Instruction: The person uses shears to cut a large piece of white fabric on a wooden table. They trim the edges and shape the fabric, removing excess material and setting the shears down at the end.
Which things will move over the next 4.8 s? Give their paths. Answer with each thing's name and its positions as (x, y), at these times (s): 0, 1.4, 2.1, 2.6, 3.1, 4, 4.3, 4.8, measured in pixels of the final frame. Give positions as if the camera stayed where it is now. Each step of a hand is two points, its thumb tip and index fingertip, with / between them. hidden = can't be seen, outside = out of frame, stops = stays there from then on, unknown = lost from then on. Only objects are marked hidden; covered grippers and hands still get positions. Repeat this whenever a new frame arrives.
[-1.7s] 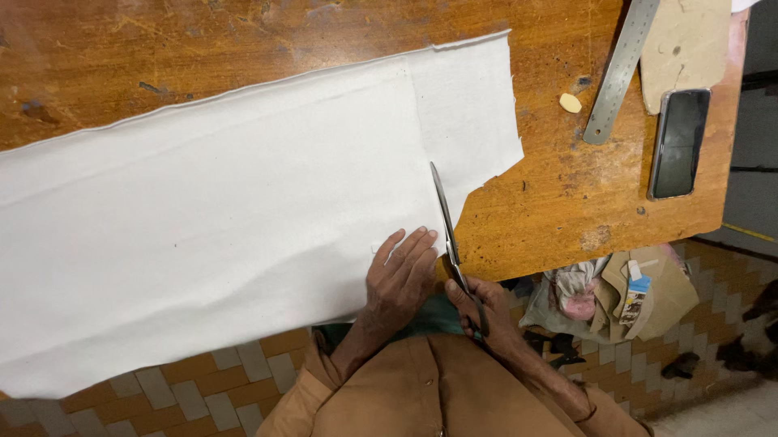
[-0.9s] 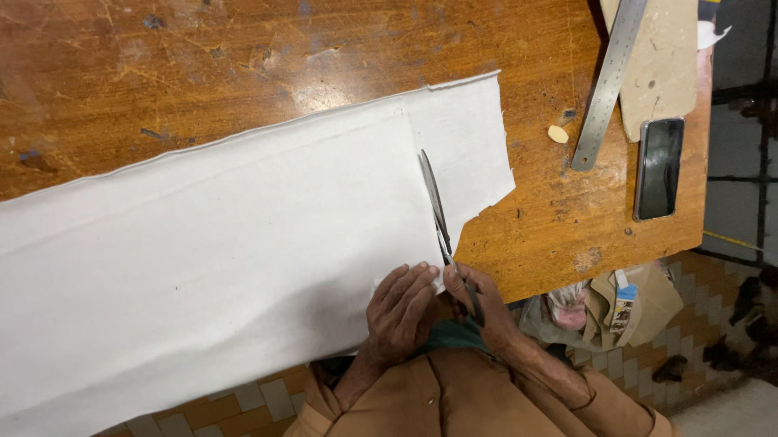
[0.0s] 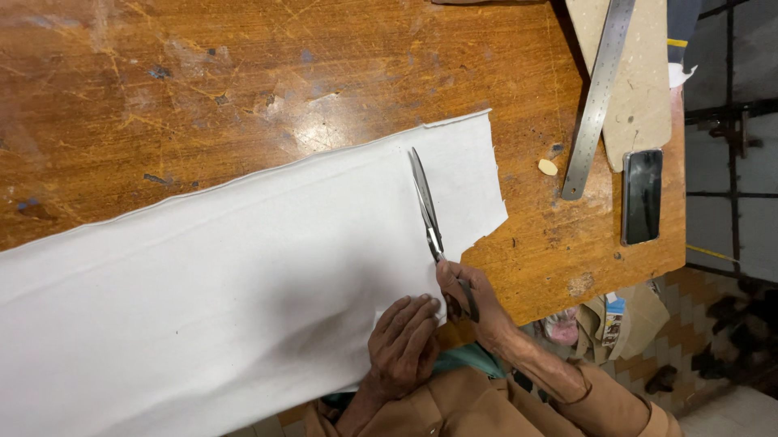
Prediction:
metal tailor's shears: (435, 240) (426, 207) (584, 252) (580, 267) (471, 307) (457, 420) outside outside
large white fabric panel: (225, 297) (225, 288) (192, 316) stops
small rectangular white fabric offcut: hidden (457, 171) (457, 171) (497, 168) stops
left hand: (431, 325)/(432, 316) (433, 323)/(434, 318) (452, 286)/(453, 264) (498, 315)/(500, 280) (257, 392)/(222, 359) outside/(73, 371) outside/(69, 387) outside
right hand: (442, 263)/(445, 295) (430, 230)/(439, 257) (575, 283)/(563, 297) (572, 291)/(561, 309) (463, 329)/(458, 337) outside outside outside

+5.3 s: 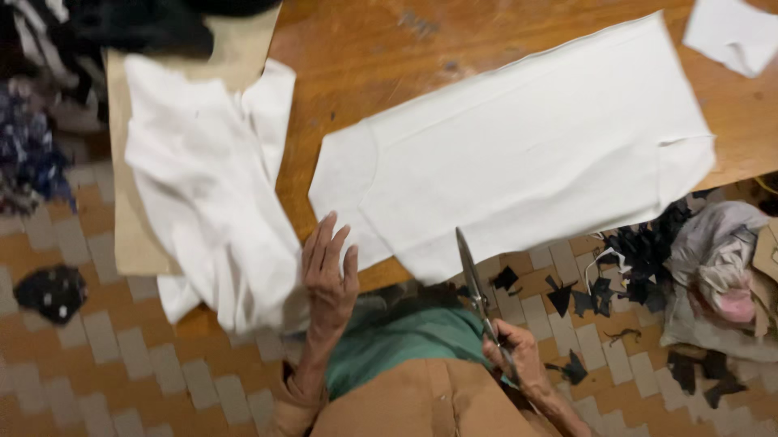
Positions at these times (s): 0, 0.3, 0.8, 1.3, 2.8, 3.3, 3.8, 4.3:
metal tailor's shears: (479, 303) (468, 335) (442, 315) (424, 290) (411, 271) (409, 274) (476, 284) (497, 270)
left hand: (350, 245)/(345, 229) (358, 268)/(362, 256) (381, 260)/(377, 243) (379, 259)/(380, 253) (368, 256)/(365, 248) (366, 256)/(363, 247) (310, 240)/(302, 232) (380, 229)/(369, 182)
right hand: (482, 343)/(491, 349) (480, 360)/(492, 371) (466, 317)/(472, 359) (435, 306)/(445, 325) (410, 291)/(424, 308) (409, 298)/(428, 314) (490, 317)/(507, 305) (507, 303)/(515, 310)

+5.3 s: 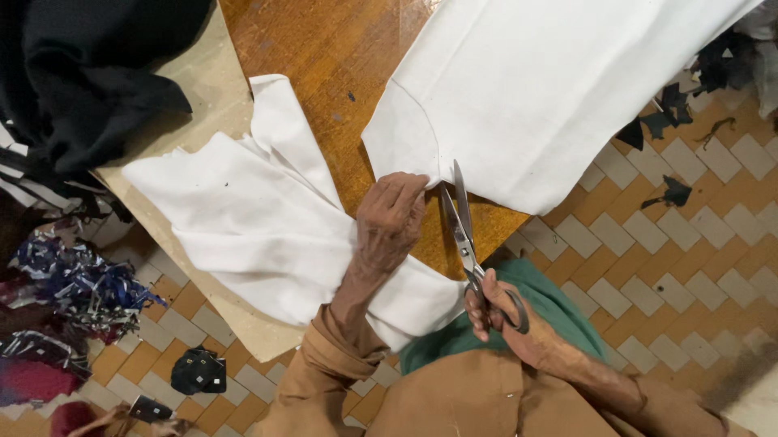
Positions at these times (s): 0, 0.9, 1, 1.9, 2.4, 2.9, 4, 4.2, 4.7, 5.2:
metal tailor's shears: (468, 255) (445, 223) (444, 223) (457, 214) (452, 188) (464, 193) (476, 159) (471, 153) (468, 147) (472, 147)
large white fabric panel: (565, 73) (555, 78) (556, 77) (564, 70) (583, 50) (590, 33) outside outside outside outside
left hand: (421, 191)/(423, 178) (416, 195)/(417, 182) (416, 192)/(418, 180) (389, 190)/(398, 173) (394, 202)/(405, 179) (389, 204)/(397, 188) (377, 141)/(376, 127) (370, 140)/(367, 126) stops
right hand: (493, 269)/(477, 313) (453, 244)/(448, 283) (453, 245)/(449, 283) (468, 232)/(465, 271) (461, 206)/(468, 243) (467, 216)/(485, 245) (507, 161)/(523, 201) (498, 157)/(517, 196) (491, 154)/(516, 187) (487, 168)/(517, 185)

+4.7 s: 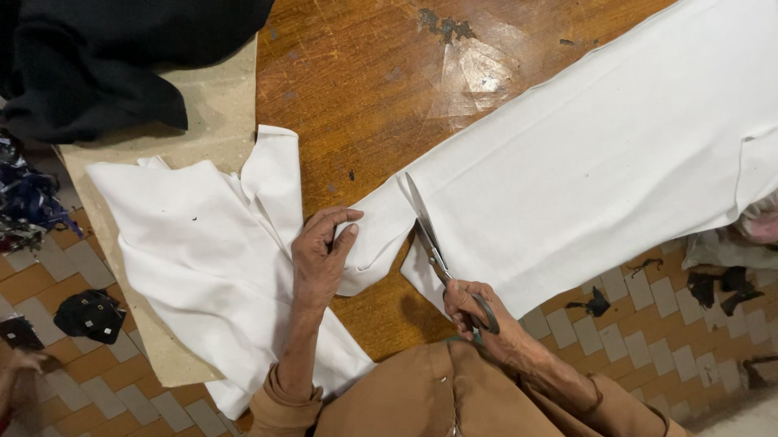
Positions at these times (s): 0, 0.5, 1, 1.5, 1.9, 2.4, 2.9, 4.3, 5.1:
metal tailor's shears: (438, 262) (442, 261) (432, 236) (427, 232) (447, 296) (556, 347) (688, 307) outside outside
curved white fabric offcut: (374, 237) (372, 239) (373, 239) (370, 239) (311, 203) stops
left hand: (357, 230)/(357, 215) (353, 229)/(354, 213) (354, 229)/(353, 212) (350, 230)/(352, 213) (337, 249)/(325, 219) (461, 283)/(440, 239) (468, 279)/(456, 237) (531, 229)/(485, 229) (523, 219)/(461, 250)
right hand: (454, 282)/(464, 315) (446, 289)/(466, 312) (446, 263)/(459, 287) (439, 256)/(456, 285) (457, 332)/(465, 338) (560, 374)/(534, 383) (675, 325)/(665, 341) outside outside

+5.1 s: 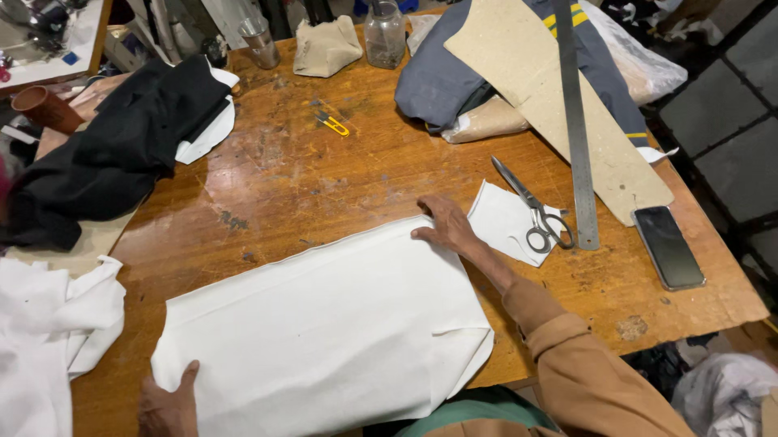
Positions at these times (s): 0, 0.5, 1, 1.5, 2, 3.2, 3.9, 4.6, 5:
metal tailor's shears: (536, 211) (536, 211) (536, 211) (536, 211) (535, 202) (538, 219) (543, 250) (521, 283) (543, 292)
large white fabric panel: (322, 334) (313, 322) (292, 290) (293, 285) (306, 282) (315, 296) stops
left hand: (200, 347)/(138, 357) (193, 275)/(168, 273) (227, 179)/(198, 164) (344, 300)/(321, 269) (393, 315)/(365, 286) (492, 345)/(464, 310) (489, 344)/(460, 310) (490, 344)/(457, 311) (456, 336)/(427, 313)
right hand: (399, 232)/(409, 198) (399, 241)/(415, 224) (407, 302)/(425, 300) (439, 303)/(448, 302) (532, 234)/(539, 206) (559, 224)/(550, 228) (551, 268)/(555, 278) (564, 300)/(538, 318) (588, 317)/(551, 328)

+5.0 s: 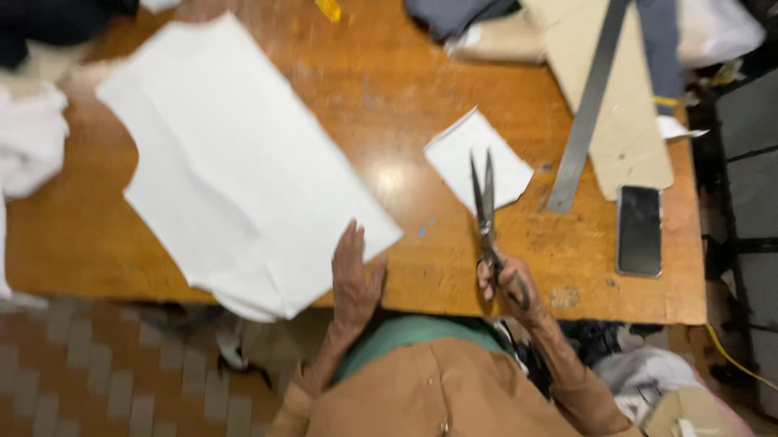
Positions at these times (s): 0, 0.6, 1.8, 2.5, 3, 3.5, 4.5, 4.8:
metal tailor's shears: (489, 240) (480, 292) (436, 277) (434, 270) (438, 275) (430, 262) (423, 253) (409, 236)
large white fabric panel: (237, 170) (237, 170) (225, 194) (220, 194) (221, 190) (210, 185) (198, 182) (191, 176)
left hand: (384, 257)/(360, 227) (428, 274)/(404, 226) (383, 239)/(381, 229) (384, 240)/(385, 235) (386, 238)/(381, 232) (379, 237)/(376, 231) (370, 231)/(362, 217) (366, 232)/(356, 217)
right hand: (514, 272)/(481, 275) (499, 317)/(494, 328) (456, 270)/(465, 308) (432, 289)/(449, 306) (435, 295)/(453, 311) (430, 276)/(444, 298) (420, 267)/(433, 288) (404, 250)/(417, 272)

